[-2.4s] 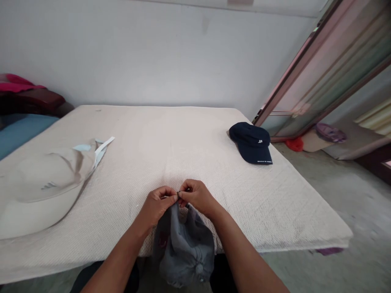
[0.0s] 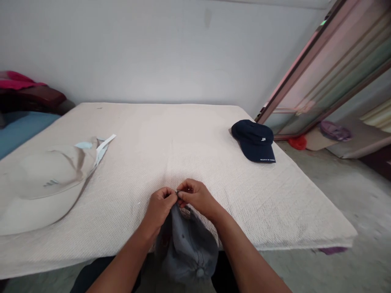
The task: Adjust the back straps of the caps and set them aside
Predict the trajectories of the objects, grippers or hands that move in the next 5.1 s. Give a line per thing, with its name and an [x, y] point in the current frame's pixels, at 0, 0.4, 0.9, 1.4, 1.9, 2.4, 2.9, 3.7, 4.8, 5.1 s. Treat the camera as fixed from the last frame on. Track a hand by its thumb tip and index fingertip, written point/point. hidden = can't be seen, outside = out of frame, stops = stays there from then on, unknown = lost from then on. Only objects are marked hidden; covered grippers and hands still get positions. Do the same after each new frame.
gray cap with Always lettering: [189, 246] [187, 247] [187, 248] [189, 246] [187, 245] [186, 245] [188, 244] [188, 246] [187, 239] [175, 223]
left hand: [178, 196]/[175, 200] [179, 198]/[176, 201] [179, 201]/[174, 203] [172, 198]/[169, 201] [176, 192]/[175, 199] [171, 192]/[172, 194] [170, 196]/[168, 200] [175, 196]/[174, 201] [173, 200]/[181, 203] [150, 176]/[160, 178]
right hand: [180, 196]/[179, 193] [182, 204]/[179, 196] [180, 207]/[181, 198] [179, 199]/[183, 191] [178, 201]/[178, 192] [177, 201]/[177, 193] [181, 199]/[179, 192] [178, 203]/[174, 195] [197, 172]/[196, 169] [195, 174]/[191, 174]

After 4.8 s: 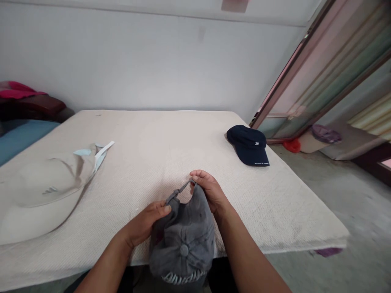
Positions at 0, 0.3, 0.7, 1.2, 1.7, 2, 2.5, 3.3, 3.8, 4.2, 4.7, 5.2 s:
gray cap with Always lettering: [183, 243] [172, 228] [149, 211] [180, 178] [206, 154] [212, 136] [217, 144] stops
beige baseball cap: [44, 190] [44, 190] [44, 190] [44, 190] [44, 190] [44, 190] [44, 190] [44, 190] outside [52, 169] [159, 198] [140, 237]
left hand: [170, 204]/[178, 208] [148, 182]/[158, 183] [115, 182]/[119, 169] [139, 178]/[146, 176] [156, 186]/[157, 183] [159, 186]/[159, 184] [156, 189]/[156, 187] [49, 231]/[44, 236] [69, 209]/[65, 220] [112, 206]/[113, 218] [151, 225]/[153, 210] [136, 216]/[144, 204]
right hand: [193, 177]/[193, 174] [192, 179]/[188, 179] [186, 217]/[178, 214] [216, 182]/[210, 176] [232, 162]/[230, 157] [233, 145]/[235, 146] [234, 159]/[238, 160] [181, 187]/[184, 184] [157, 192]/[158, 193] [153, 183]/[145, 188] [190, 177]/[185, 176] [177, 230]/[170, 219]

